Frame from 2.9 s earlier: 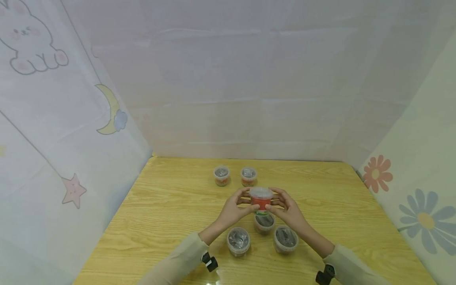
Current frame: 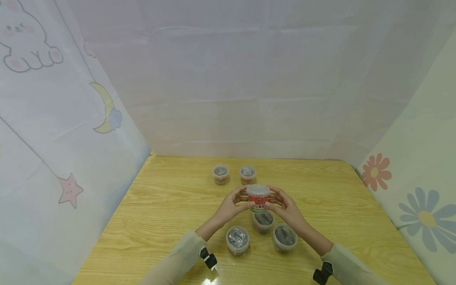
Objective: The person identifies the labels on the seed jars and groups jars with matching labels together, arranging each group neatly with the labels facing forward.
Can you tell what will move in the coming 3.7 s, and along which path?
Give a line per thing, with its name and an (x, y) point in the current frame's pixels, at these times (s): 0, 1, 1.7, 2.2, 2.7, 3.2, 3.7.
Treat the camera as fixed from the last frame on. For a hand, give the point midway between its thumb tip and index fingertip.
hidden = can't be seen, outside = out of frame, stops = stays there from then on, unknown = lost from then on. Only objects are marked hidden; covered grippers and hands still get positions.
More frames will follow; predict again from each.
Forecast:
seed jar with red label and clear lid: (258, 197) (262, 192) (263, 187) (263, 187) (263, 184) (264, 181) (265, 180)
left hand: (257, 195) (260, 186) (260, 183) (261, 182) (261, 181) (261, 178) (263, 177)
right hand: (272, 196) (275, 187) (276, 185) (276, 184) (275, 182) (276, 179) (276, 178)

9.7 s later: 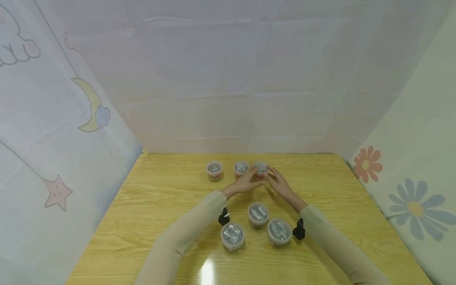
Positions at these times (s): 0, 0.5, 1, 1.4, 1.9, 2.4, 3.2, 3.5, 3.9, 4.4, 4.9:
left hand: (266, 174) (263, 176) (260, 180) (261, 189) (260, 197) (258, 203) (258, 209) (259, 211) (259, 212) (259, 213) (258, 209)
right hand: (272, 170) (272, 171) (272, 175) (268, 180) (267, 186) (267, 193) (266, 203) (264, 208) (263, 212) (262, 213) (262, 209)

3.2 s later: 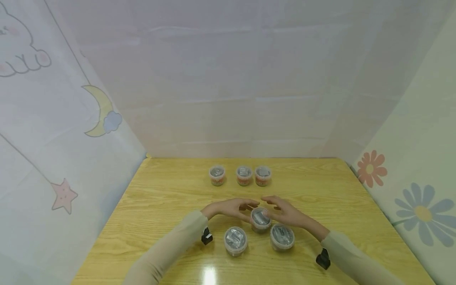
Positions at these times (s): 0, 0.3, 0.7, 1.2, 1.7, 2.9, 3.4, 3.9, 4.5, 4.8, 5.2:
seed jar with red label and clear lid: (261, 219) (261, 219) (260, 220) (260, 219) (260, 214) (257, 205) (256, 199) (255, 200) (254, 198) stops
left hand: (261, 213) (261, 215) (262, 216) (262, 217) (261, 213) (259, 204) (258, 199) (257, 198) (257, 198) (256, 194) (257, 193)
right hand: (269, 207) (267, 212) (266, 216) (264, 217) (264, 213) (262, 201) (262, 196) (263, 196) (263, 194) stops

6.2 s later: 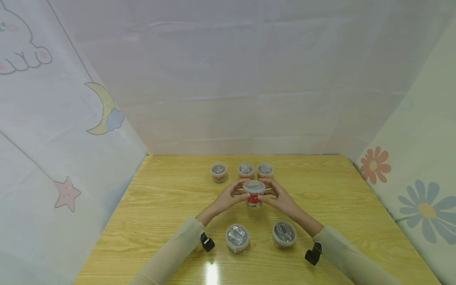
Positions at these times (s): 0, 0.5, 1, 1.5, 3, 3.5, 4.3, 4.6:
seed jar with red label and clear lid: (254, 193) (253, 193) (253, 194) (253, 197) (250, 192) (245, 189) (236, 186) (234, 185)
left hand: (254, 188) (253, 188) (253, 190) (253, 192) (247, 185) (243, 183) (234, 181) (232, 182)
right hand: (264, 189) (264, 189) (264, 190) (265, 191) (262, 186) (257, 184) (250, 183) (248, 183)

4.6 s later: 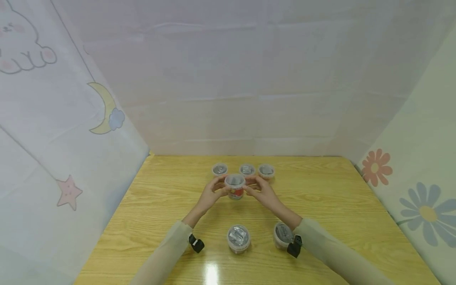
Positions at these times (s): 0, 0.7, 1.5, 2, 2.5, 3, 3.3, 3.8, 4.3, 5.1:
seed jar with red label and clear lid: (235, 186) (231, 187) (224, 185) (222, 184) (218, 184) (216, 185) (215, 185) (213, 186) (211, 186) (208, 184)
left hand: (234, 182) (230, 183) (222, 182) (219, 181) (216, 181) (214, 182) (213, 182) (210, 183) stops
right hand: (249, 184) (246, 185) (238, 184) (234, 184) (230, 183) (227, 184) (226, 184) (222, 185) (219, 186) (216, 184)

